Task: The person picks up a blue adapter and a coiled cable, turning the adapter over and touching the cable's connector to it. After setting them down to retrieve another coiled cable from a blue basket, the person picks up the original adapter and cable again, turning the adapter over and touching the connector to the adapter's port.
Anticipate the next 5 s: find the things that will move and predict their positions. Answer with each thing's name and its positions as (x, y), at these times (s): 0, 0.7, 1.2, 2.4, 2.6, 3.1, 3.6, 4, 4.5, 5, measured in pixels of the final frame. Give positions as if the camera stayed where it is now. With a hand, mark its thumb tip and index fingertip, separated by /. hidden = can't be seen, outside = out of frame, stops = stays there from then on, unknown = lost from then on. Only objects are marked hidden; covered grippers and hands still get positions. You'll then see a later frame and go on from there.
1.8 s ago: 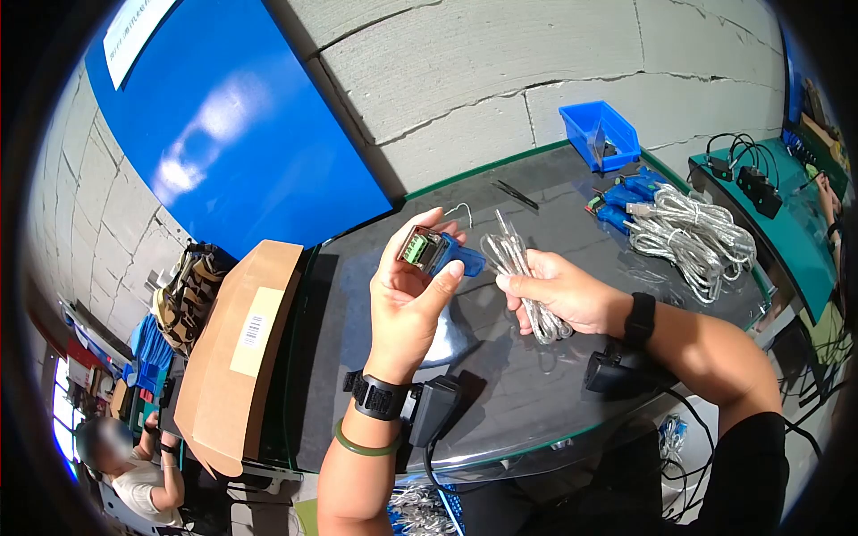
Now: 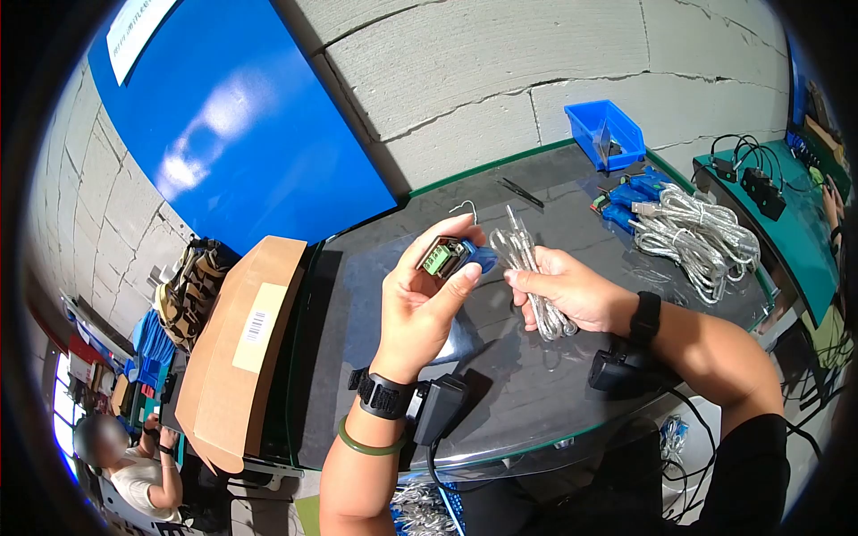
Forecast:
left hand: (482, 272)/(468, 219) (482, 272)/(467, 219) (482, 271)/(464, 216) (476, 266)/(446, 214) (476, 265)/(447, 213) (477, 267)/(446, 213) (476, 267)/(447, 213) (476, 268)/(447, 216) (475, 267)/(449, 216) (474, 270)/(458, 221)

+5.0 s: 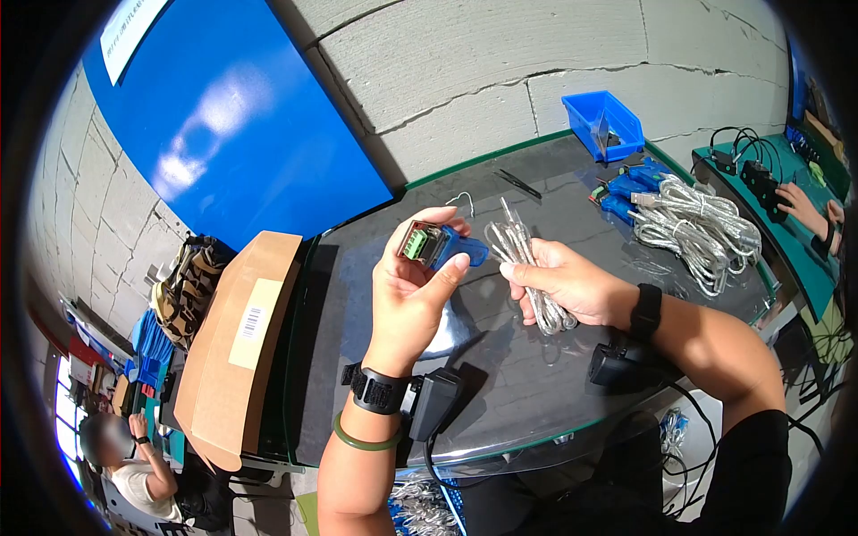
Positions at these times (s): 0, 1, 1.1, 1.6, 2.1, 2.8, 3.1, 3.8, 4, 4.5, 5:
coiled silver cable with blue adapter: (520, 268) (518, 267) (517, 268) (509, 267) (510, 268) (515, 265) (517, 264) (519, 265) (519, 264) (524, 235) (513, 261)
left hand: (470, 262)/(453, 211) (466, 259)/(451, 214) (467, 259)/(447, 213) (459, 254)/(436, 210) (460, 253)/(441, 213) (460, 255)/(441, 213) (463, 256)/(443, 214) (464, 257)/(449, 210) (464, 259)/(449, 212) (439, 277)/(420, 235) (453, 255)/(422, 196)

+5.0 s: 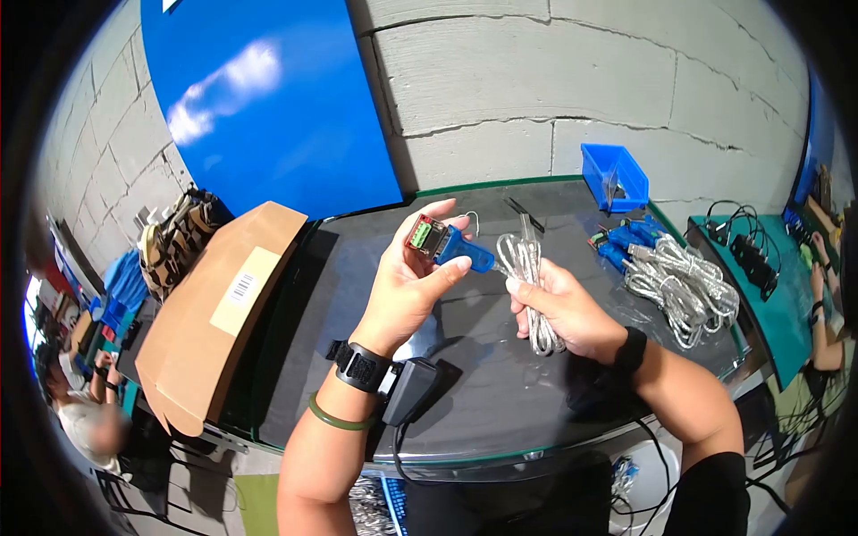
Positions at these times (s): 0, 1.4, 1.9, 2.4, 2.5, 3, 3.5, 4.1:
coiled silver cable with blue adapter: (521, 281) (505, 291) (505, 292) (501, 294) (506, 292) (501, 293) (538, 268) (685, 253)
left hand: (473, 264)/(453, 205) (480, 273)/(462, 220) (461, 247)/(459, 222) (468, 252)/(472, 228) (471, 255)/(476, 229) (444, 235)/(448, 227) (421, 232)/(416, 241) (440, 240)/(427, 237)
right hand: (514, 283)/(515, 284) (502, 295)/(507, 303) (501, 297)/(505, 305) unknown

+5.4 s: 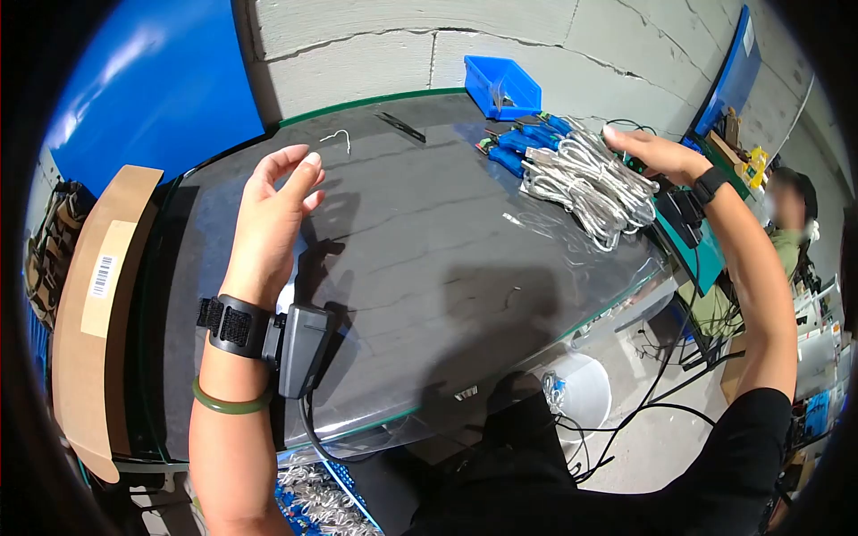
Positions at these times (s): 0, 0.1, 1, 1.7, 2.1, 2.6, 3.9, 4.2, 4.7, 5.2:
bunch of coiled silver cables with blue adapters: hidden hidden hidden (300, 477) (300, 477) (300, 471) (284, 523) outside hidden (190, 220)
left hand: (316, 156)/(310, 151) (316, 155)/(310, 150) (282, 108)/(280, 86) outside (326, 526)/(329, 531) (290, 475)/(291, 497) (289, 525)/(287, 522) outside unknown
right hand: (606, 132)/(606, 150) (609, 139)/(603, 153) (621, 158)/(616, 134) (531, 396)/(500, 340) (480, 392)/(445, 328) (476, 385)/(446, 323) (474, 390)/(440, 334) (487, 390)/(446, 347) (502, 395)/(465, 350) (508, 403)/(475, 354)

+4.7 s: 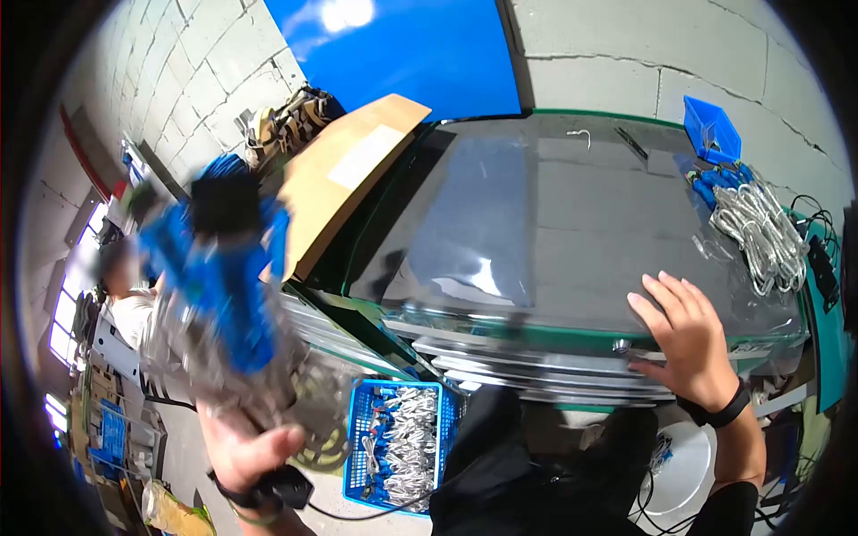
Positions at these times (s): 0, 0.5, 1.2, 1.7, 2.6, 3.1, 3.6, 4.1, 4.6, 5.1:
bunch of coiled silver cables with blue adapters: (235, 322) (466, 144) (454, 174) stops
bunch of coiled silver cables with blue adapters: hidden hidden hidden hidden (374, 453) (393, 449) (387, 455) (315, 430) (284, 134) (427, 137)
left hand: (290, 436)/(252, 339) (460, 180)/(449, 125) (308, 401)/(297, 397) (399, 464)/(388, 468) (375, 447)/(369, 451) (403, 425)/(396, 456) (392, 439)/(398, 441) (310, 431)/(311, 422) (299, 172)/(287, 146) (430, 125)/(406, 93)
right hand: (643, 365)/(638, 300) (645, 369)/(644, 301) (654, 351)/(622, 294) (645, 347)/(629, 291) (650, 349)/(650, 289) (633, 350)/(629, 291) (629, 353)/(632, 288) (633, 383)/(619, 291) (664, 333)/(646, 266) (773, 253)/(781, 202)

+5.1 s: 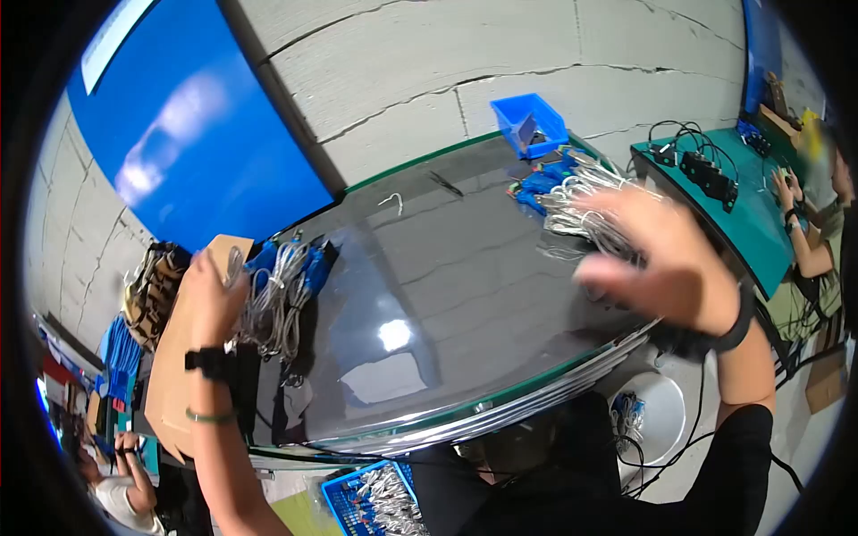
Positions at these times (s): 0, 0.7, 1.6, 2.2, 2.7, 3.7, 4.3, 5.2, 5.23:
coiled silver cable with blue adapter: hidden hidden (221, 242) (356, 245) stops
left hand: (242, 277)/(214, 254) (309, 266)/(299, 247) (211, 235)/(229, 233) (360, 243)/(358, 228) (371, 252)/(354, 232) (381, 261)/(344, 218) (374, 258)/(342, 224) (371, 257)/(353, 221) (371, 257)/(353, 221)
right hand: (594, 276)/(591, 210) (635, 191)/(633, 158) (433, 244)/(422, 236) (412, 251)/(418, 249) (413, 267)/(420, 262) (415, 279)/(415, 264) (408, 273)/(410, 261) (407, 264)/(402, 265) (407, 266)/(402, 264)

